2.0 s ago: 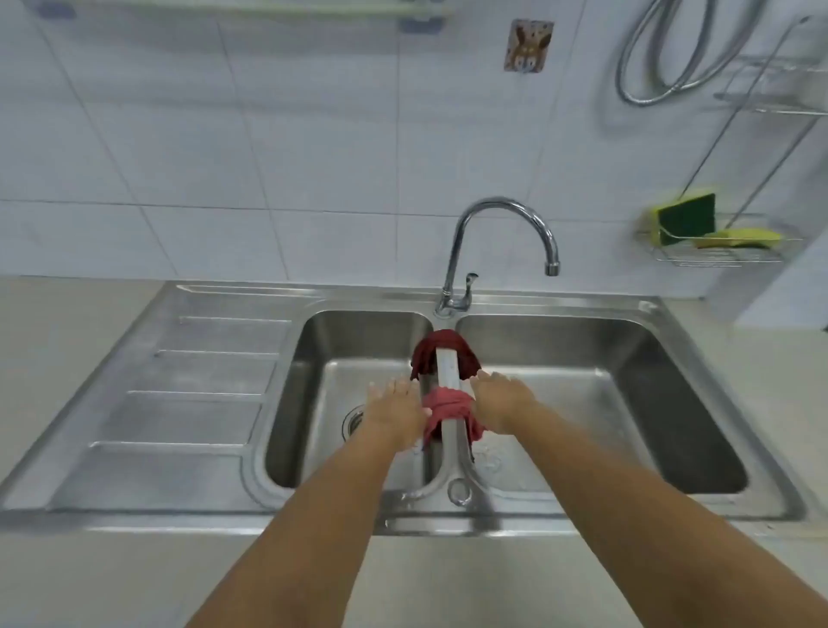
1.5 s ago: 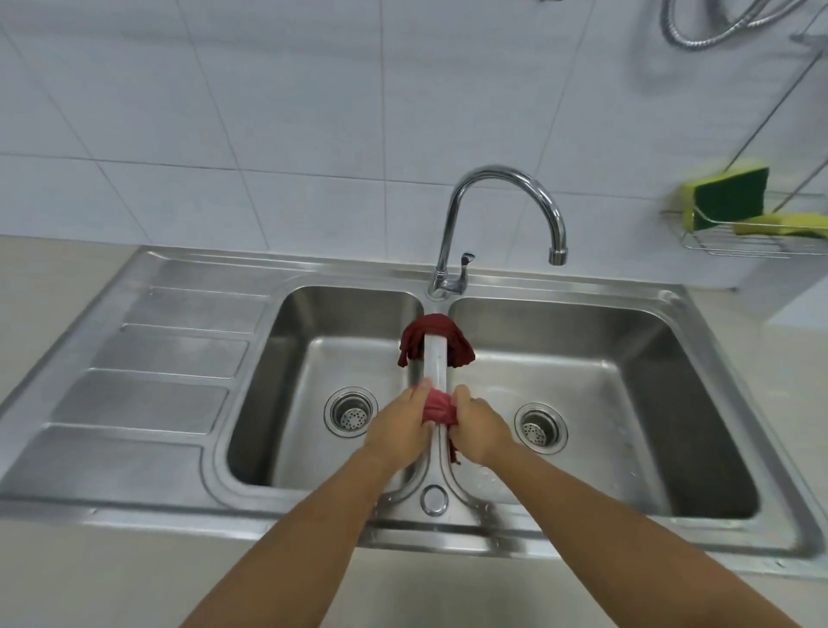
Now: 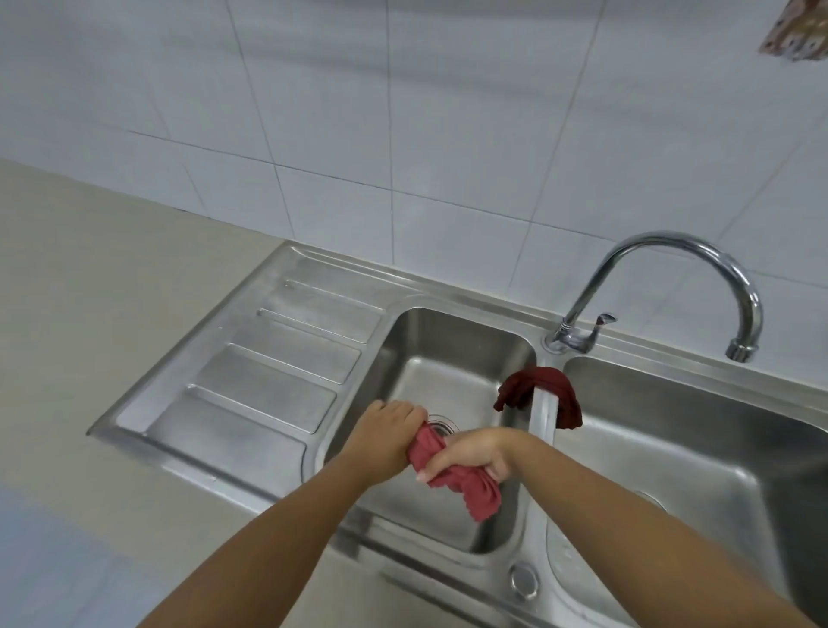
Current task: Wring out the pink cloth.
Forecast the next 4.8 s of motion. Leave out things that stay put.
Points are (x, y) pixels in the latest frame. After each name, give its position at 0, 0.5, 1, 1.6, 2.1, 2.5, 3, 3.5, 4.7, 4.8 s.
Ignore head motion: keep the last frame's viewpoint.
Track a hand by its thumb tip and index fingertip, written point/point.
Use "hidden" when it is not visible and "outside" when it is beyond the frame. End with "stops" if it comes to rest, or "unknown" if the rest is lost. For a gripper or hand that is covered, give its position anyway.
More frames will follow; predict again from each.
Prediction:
pink cloth: (454, 471) (443, 443) (430, 431) (455, 448) (433, 427) (434, 424) (430, 428) (427, 433) (448, 431) (450, 432)
left hand: (418, 444)/(414, 429) (424, 463)/(424, 464) (415, 449)/(413, 444) (400, 426)/(417, 407) (425, 448)/(422, 441) (423, 459)/(420, 443) (420, 443)/(417, 438) (410, 441)/(411, 431) (464, 458)/(444, 453) (465, 459)/(445, 455)
right hand: (420, 485)/(422, 475) (456, 441)/(457, 436) (449, 437)/(449, 417) (429, 452)/(442, 449) (449, 439)/(455, 433) (446, 424)/(448, 411) (449, 442)/(448, 441) (430, 466)/(442, 453) (458, 445)/(471, 430) (462, 438)/(469, 424)

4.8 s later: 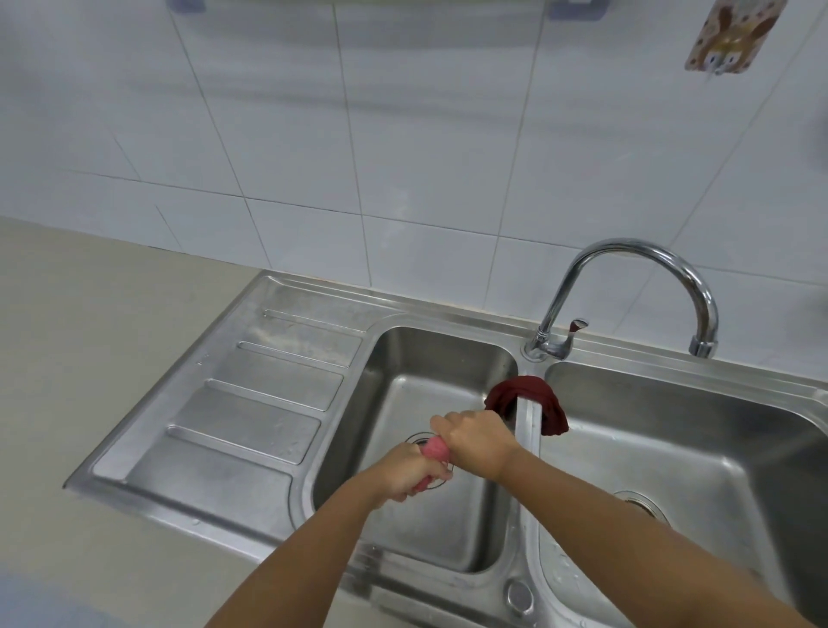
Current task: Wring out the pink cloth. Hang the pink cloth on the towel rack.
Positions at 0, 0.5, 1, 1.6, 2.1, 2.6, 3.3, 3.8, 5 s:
pink cloth: (435, 451) (435, 461) (454, 451) (456, 485) (459, 481) (449, 476) (457, 506) (444, 510) (409, 355)
left hand: (451, 478)/(431, 475) (434, 479)/(412, 466) (447, 476)/(435, 440) (429, 450)/(435, 453) (424, 438)/(426, 446) (413, 429)/(417, 432) (412, 498)/(407, 505) (365, 472)/(377, 477) (316, 353)/(321, 359)
right hand: (448, 455)/(454, 441) (464, 481)/(445, 452) (471, 443)/(460, 447) (470, 432)/(452, 425) (472, 432)/(485, 447) (469, 449)/(468, 442) (468, 458)/(480, 463) (442, 463)/(444, 466) (488, 331)/(485, 342)

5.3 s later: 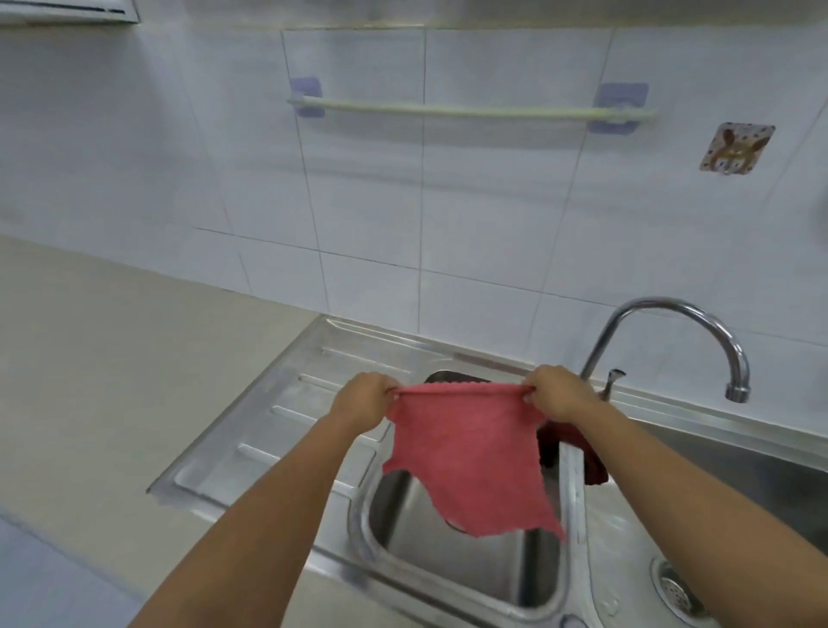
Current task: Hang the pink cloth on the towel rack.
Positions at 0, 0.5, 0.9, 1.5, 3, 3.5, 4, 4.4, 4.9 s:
pink cloth: (468, 451) (452, 302) (448, 423) (446, 393) (400, 179) (392, 164) stops
left hand: (390, 396)/(399, 402) (376, 363)/(380, 370) (374, 354)/(384, 350) (360, 354)/(368, 355) (339, 129)/(337, 125) (333, 110)/(335, 89) (351, 96)/(349, 102) (356, 100)/(346, 107) (350, 101)/(344, 110)
right hand: (533, 400)/(527, 407) (520, 338)/(510, 337) (523, 362)/(511, 353) (529, 347)/(523, 345) (476, 116)/(472, 109) (452, 85)/(462, 78) (428, 101)/(441, 118) (422, 105)/(441, 123) (409, 113)/(442, 119)

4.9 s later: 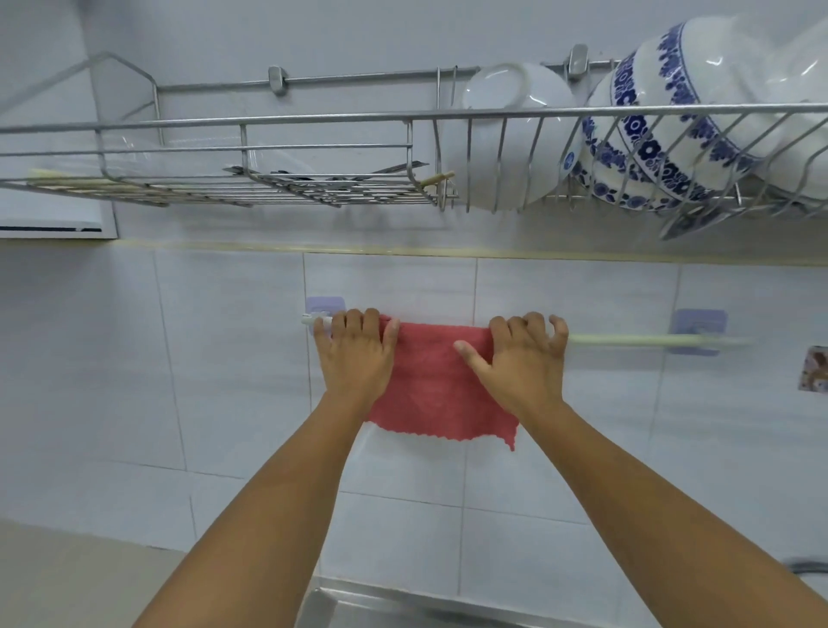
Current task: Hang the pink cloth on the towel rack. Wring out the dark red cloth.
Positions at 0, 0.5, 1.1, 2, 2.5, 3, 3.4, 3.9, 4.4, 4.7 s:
pink cloth: (437, 381) (442, 376) (435, 372) (422, 367) (425, 367) (424, 368) (421, 367) (414, 362) stops
left hand: (390, 322)/(372, 325) (394, 343)/(377, 321) (387, 333)/(370, 310) (374, 327)/(365, 306) (371, 338)/(358, 312) (370, 346)/(354, 315) (376, 359)/(357, 323) (445, 540)/(423, 498) outside outside
right hand: (467, 337)/(497, 337) (491, 343)/(514, 330) (479, 343)/(507, 336) (477, 330)/(495, 334) (489, 340)/(491, 334) (493, 346)/(493, 331) (487, 359)/(496, 328) (595, 575)/(593, 537) outside outside

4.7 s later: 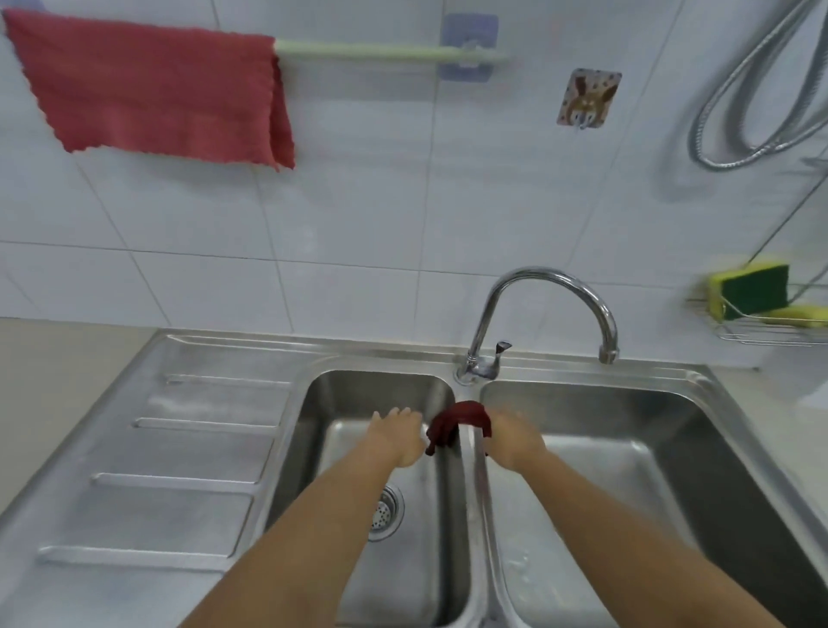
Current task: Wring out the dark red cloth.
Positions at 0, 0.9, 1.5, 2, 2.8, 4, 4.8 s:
dark red cloth: (459, 420) (457, 452) (388, 443) (356, 465) (366, 492) (379, 488) (385, 488)
left hand: (424, 437)/(417, 414) (458, 446)/(451, 436) (368, 419)/(356, 415) (331, 510)/(311, 441) (371, 522)/(342, 518) (357, 506)/(368, 470) (400, 540)/(376, 535)
right hand: (485, 436)/(479, 421) (475, 470)/(468, 437) (384, 487)/(376, 465) (341, 515)/(350, 508) (386, 514)/(399, 517) (373, 549)/(399, 540) (396, 492)/(404, 494)

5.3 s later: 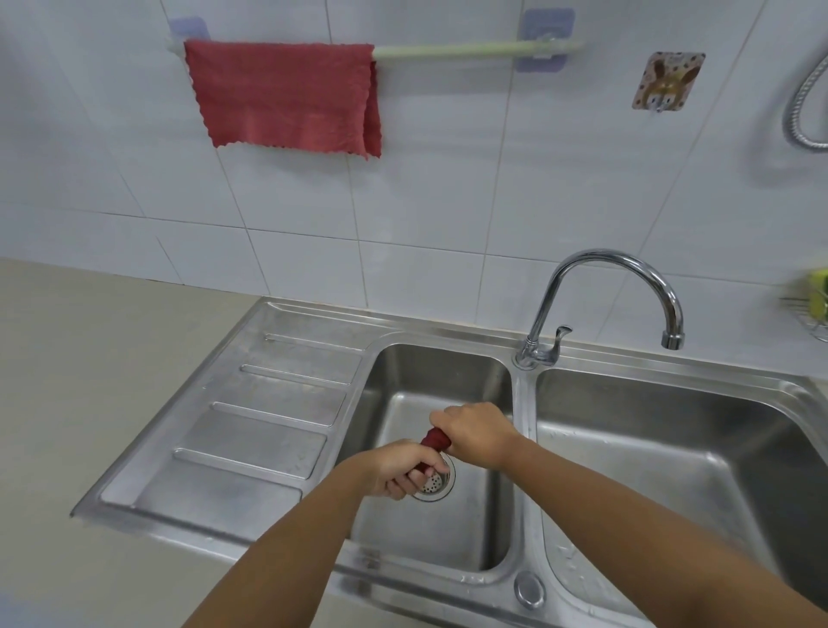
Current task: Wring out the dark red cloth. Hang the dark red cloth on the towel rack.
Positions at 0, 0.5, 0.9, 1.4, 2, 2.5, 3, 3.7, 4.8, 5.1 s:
dark red cloth: (436, 442) (439, 440) (435, 453) (412, 449) (411, 422) (419, 439) (428, 452) (422, 465) (445, 428) (441, 473)
left hand: (448, 471)/(428, 468) (455, 466)/(434, 464) (440, 484)/(423, 483) (406, 474)/(397, 477) (405, 438)/(391, 404) (400, 430)/(388, 406) (403, 423)/(396, 424) (387, 458)/(377, 450) (366, 385)/(369, 397) (363, 402)/(365, 410)
right hand: (439, 438)/(443, 429) (444, 438)/(446, 425) (441, 458)/(456, 441) (431, 483)/(426, 446) (422, 414)/(417, 410) (429, 419)/(430, 429) (422, 418)/(429, 419) (473, 408)/(467, 410) (515, 370)/(498, 375) (513, 392)/(495, 393)

